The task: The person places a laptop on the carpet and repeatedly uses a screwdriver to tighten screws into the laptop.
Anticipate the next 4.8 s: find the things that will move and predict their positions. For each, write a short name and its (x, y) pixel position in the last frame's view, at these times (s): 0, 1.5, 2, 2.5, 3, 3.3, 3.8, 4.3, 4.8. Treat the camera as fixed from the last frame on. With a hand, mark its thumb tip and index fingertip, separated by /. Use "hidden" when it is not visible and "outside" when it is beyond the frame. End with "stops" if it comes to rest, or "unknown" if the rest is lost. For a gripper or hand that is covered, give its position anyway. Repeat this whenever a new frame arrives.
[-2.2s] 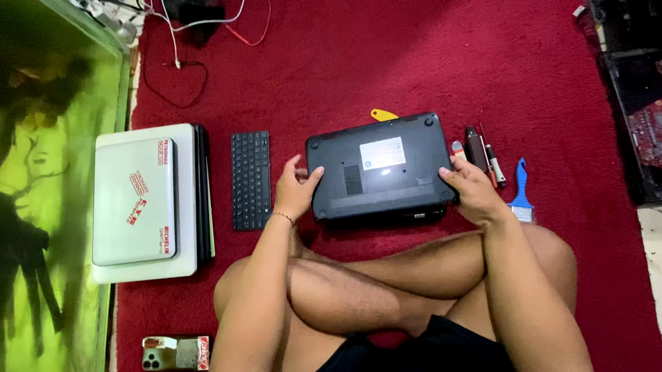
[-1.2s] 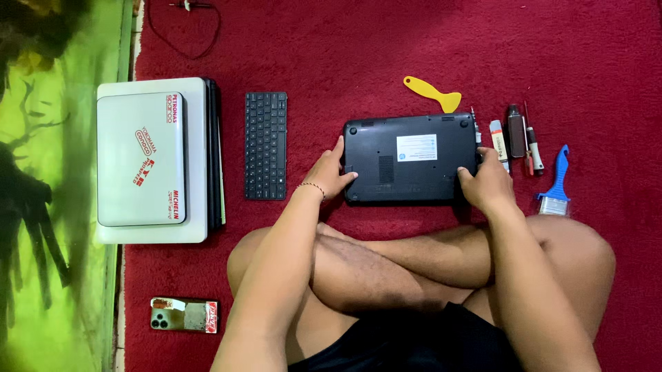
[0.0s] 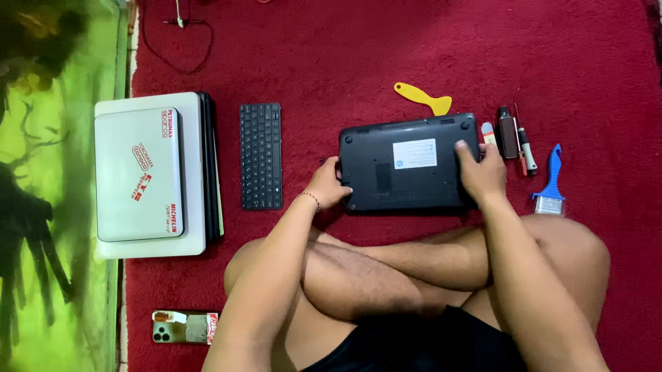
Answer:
black laptop: (409, 163) (400, 198) (418, 178) (419, 180) (420, 165) (405, 175) (402, 175) (417, 174) (436, 174)
left hand: (352, 192)/(343, 164) (397, 211)/(374, 199) (397, 198)/(384, 167) (423, 195)/(415, 168) (369, 179)/(357, 165) (377, 181)/(373, 157) (382, 184)/(383, 166) (420, 182)/(417, 162) (418, 184)/(410, 151)
right hand: (453, 150)/(474, 149) (474, 170)/(459, 172) (474, 162)/(468, 159) (456, 166)/(456, 160) (487, 161)/(488, 126) (432, 170)/(459, 154) (421, 166)/(434, 153) (444, 181)/(459, 156) (455, 181)/(474, 159)

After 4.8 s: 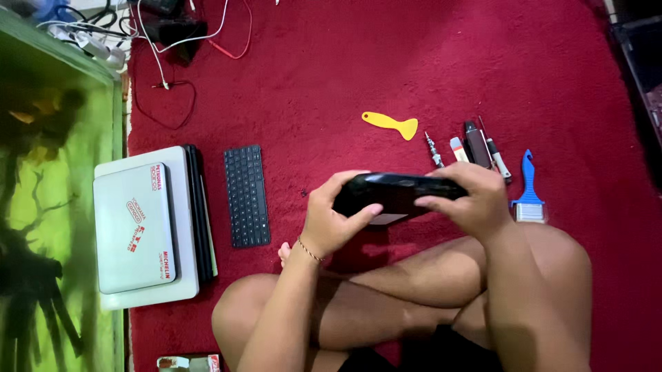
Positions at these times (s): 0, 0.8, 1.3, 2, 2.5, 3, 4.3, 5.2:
black laptop: (395, 195) (400, 176) (398, 185) (398, 177) (353, 192) (374, 188) stops
black and silver screwdriver: (437, 157) hidden hidden hidden hidden (438, 162) (414, 172) (405, 155)
left hand: (376, 207)/(365, 177) (340, 196)/(324, 174) (292, 196)/(291, 189) (311, 198)/(309, 184) (338, 208)/(327, 192) (346, 201)/(327, 198) (271, 195)/(269, 184) (293, 188)/(290, 180)
right hand: (416, 199)/(431, 176) (458, 155)/(467, 162) (442, 172)/(460, 168) (430, 152)/(449, 138) (332, 179)/(332, 155) (440, 172)/(445, 159) (411, 181)/(418, 161) (415, 153)/(419, 148)

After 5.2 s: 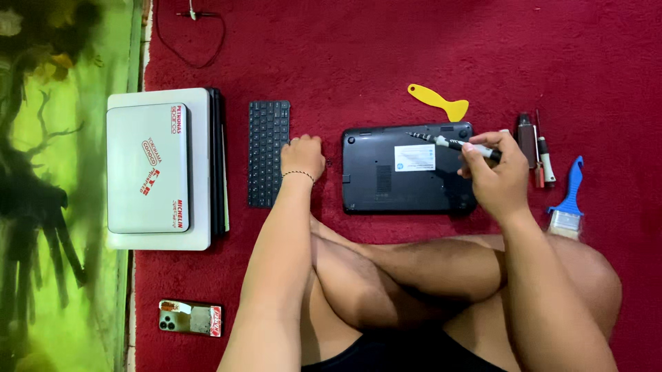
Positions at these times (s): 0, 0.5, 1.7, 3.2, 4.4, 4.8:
black and silver screwdriver: (457, 145) (462, 155) (449, 168) (382, 200) (355, 209) (339, 206)
left hand: (318, 156)/(317, 147) (367, 161)/(370, 157) (384, 170)/(390, 159) (343, 217)/(341, 209) (330, 217)/(337, 213) (341, 223)/(345, 197)
right hand: (470, 144)/(475, 139) (466, 156)/(479, 151) (460, 165)/(475, 160) (384, 202)/(389, 197) (359, 218)/(361, 204) (347, 203)/(358, 202)

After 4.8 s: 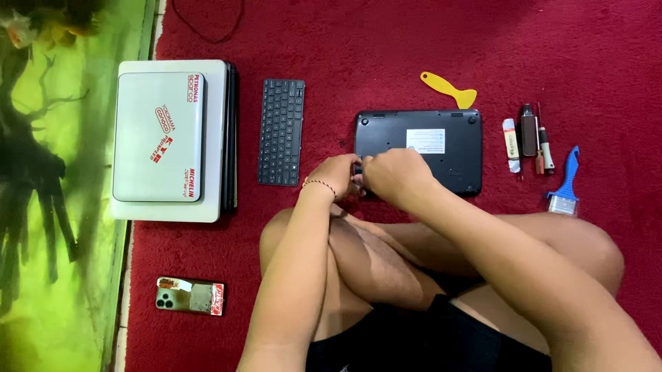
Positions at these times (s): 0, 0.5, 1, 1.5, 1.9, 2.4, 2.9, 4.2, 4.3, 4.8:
left hand: (358, 195)/(361, 171) (354, 194)/(356, 184) (362, 186)/(360, 180) (370, 183)/(374, 164) (372, 174)/(373, 155) (374, 187)/(378, 144) (365, 187)/(366, 170) (328, 138)/(327, 136) (325, 139)/(325, 139) (341, 122)/(337, 127)
right hand: (368, 173)/(377, 172) (368, 171)/(368, 169) (359, 176)/(367, 168) (370, 168)/(376, 164) (373, 163)/(379, 151) (379, 172)/(378, 152) (369, 176)/(373, 159) (362, 188)/(367, 163) (366, 175)/(373, 167) (375, 177)/(376, 167)

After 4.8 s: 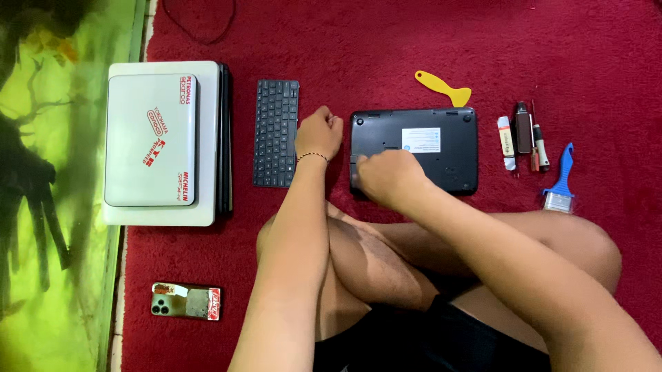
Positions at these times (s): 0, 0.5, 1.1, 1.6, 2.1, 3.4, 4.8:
black and silver screwdriver: hidden hidden (374, 181) (463, 157) (461, 155) (507, 171) (495, 179)
left hand: (335, 122)/(330, 126) (360, 123)/(354, 124) (369, 135)/(368, 130) (398, 158)/(402, 154) (401, 156)/(405, 151) (443, 200)/(451, 182) (462, 191)/(469, 170)
right hand: (369, 176)/(371, 167) (367, 176)/(365, 160) (378, 186)/(388, 176) (471, 160)/(486, 153) (467, 156)/(480, 149) (501, 173)/(515, 165) (488, 178)/(508, 174)

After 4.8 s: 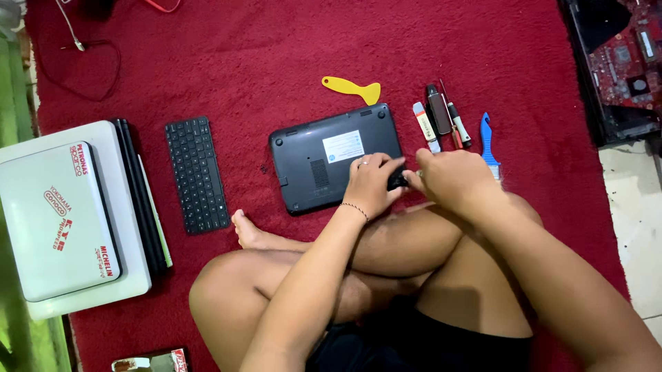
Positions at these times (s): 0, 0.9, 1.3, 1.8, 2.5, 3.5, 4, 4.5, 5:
black and silver screwdriver: (417, 176) (402, 174) (402, 171) (402, 173) (401, 170) (412, 176) (407, 150) (388, 126) (388, 130)
left hand: (397, 188)/(399, 166) (418, 190)/(417, 130) (408, 176)/(414, 124) (413, 183)/(415, 128) (405, 177)/(407, 123) (382, 200)/(389, 160) (287, 168)/(287, 144) (243, 175)/(243, 172) (232, 174)/(236, 176)
right hand: (409, 177)/(428, 167) (411, 171)/(421, 159) (401, 168)/(421, 161) (410, 164)/(429, 164) (402, 173)/(418, 158) (412, 178)/(424, 168) (403, 159)/(424, 154) (394, 129)/(400, 126) (393, 130)/(399, 127)

